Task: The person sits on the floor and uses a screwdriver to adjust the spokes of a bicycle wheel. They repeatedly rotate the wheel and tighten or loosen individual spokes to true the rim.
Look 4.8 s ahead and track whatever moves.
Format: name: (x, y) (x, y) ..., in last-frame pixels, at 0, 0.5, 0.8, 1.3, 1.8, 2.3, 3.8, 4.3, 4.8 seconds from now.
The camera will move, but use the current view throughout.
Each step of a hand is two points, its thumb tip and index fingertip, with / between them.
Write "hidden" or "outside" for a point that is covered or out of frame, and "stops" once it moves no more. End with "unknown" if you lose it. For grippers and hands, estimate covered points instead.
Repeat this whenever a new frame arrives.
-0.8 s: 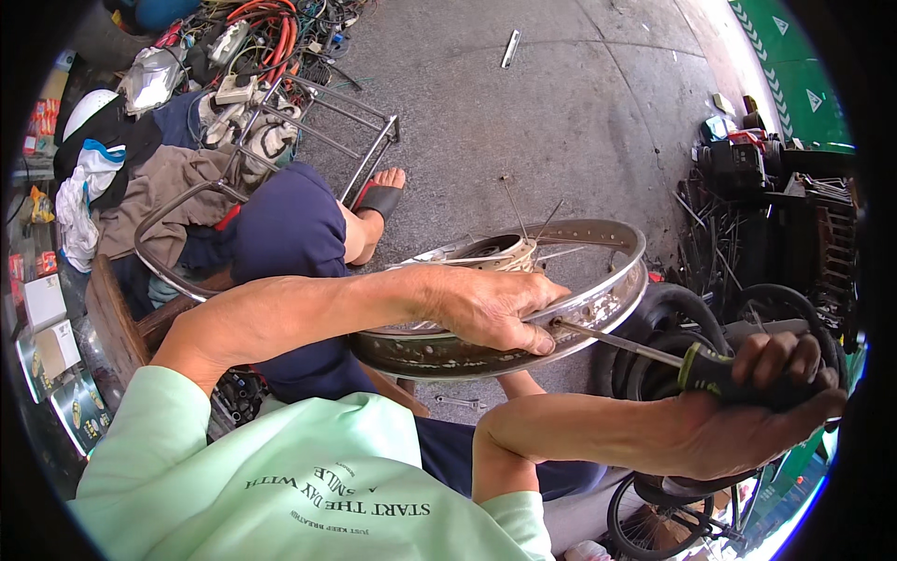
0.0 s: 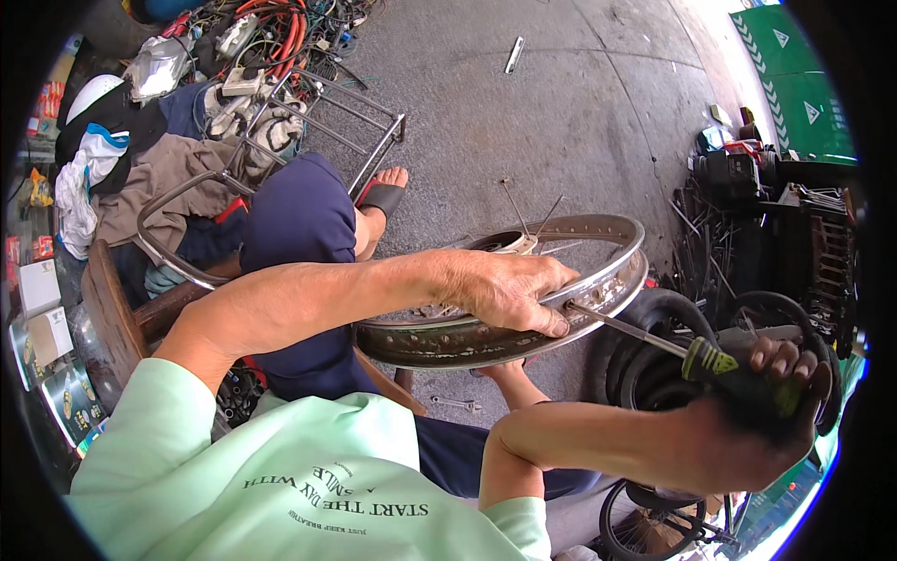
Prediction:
spoked metal wheel rim with hub: (502, 285) (509, 286) (505, 292) (498, 294) (497, 289) (501, 284) (510, 283) (511, 231) (510, 235)
screwdriver with green and black handle: (698, 359) (698, 361) (693, 367) (680, 385) (681, 355) (693, 355) (464, 403) (499, 375) (552, 356)
left hand: (566, 337)/(569, 323) (555, 342)/(572, 330) (558, 345)/(559, 330) (553, 343)/(563, 336) (555, 334)/(562, 325) (561, 325)/(563, 301) (593, 308)/(593, 312) (567, 250)/(543, 278) (569, 146)/(563, 156)
right hand: (826, 402)/(811, 376) (812, 421)/(788, 426) (828, 409)/(815, 380) (813, 440)/(807, 408) unknown

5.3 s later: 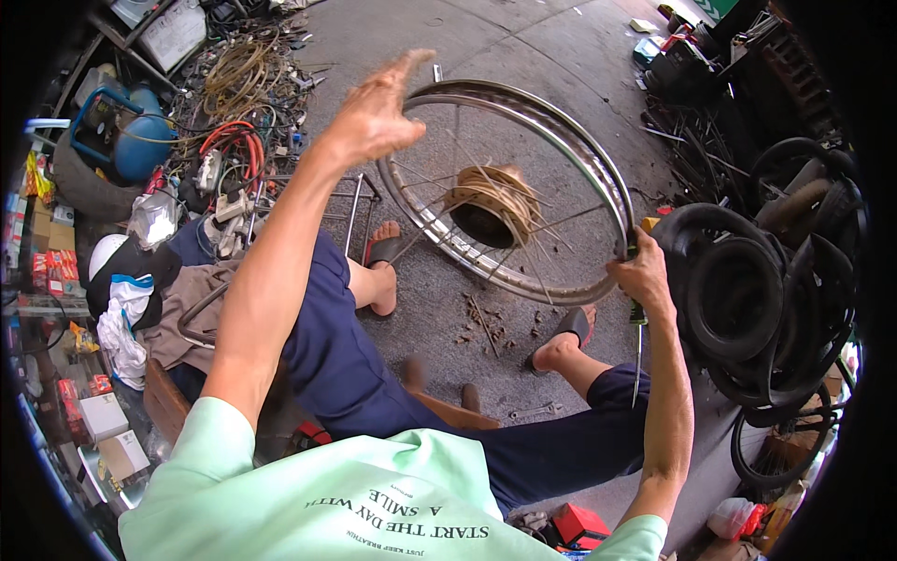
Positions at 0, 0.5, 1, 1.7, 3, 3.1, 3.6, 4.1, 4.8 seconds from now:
spoked metal wheel rim with hub: (505, 196) (526, 206) (510, 204) (522, 215) (502, 201) (484, 200) (497, 199) stops
screwdriver with green and black handle: (639, 320) (648, 327) (641, 333) (645, 348) (613, 333) (610, 317) (600, 265) (590, 270) (570, 269)
left hand: (416, 109)/(430, 63) (467, 117)/(469, 121) (442, 134)/(458, 134) (419, 159)/(432, 148) (498, 215)/(472, 198) (471, 210)/(453, 209) (474, 192)/(485, 196) (470, 197)/(483, 206) (490, 207)/(490, 212)
right hand: (612, 261)/(625, 241) (630, 272)/(641, 260) (618, 264)/(630, 240) (625, 273)/(639, 248) (583, 259)/(607, 234) (565, 275)/(590, 245) (578, 262)/(600, 231) (565, 272)/(590, 236) (548, 270)/(572, 236)

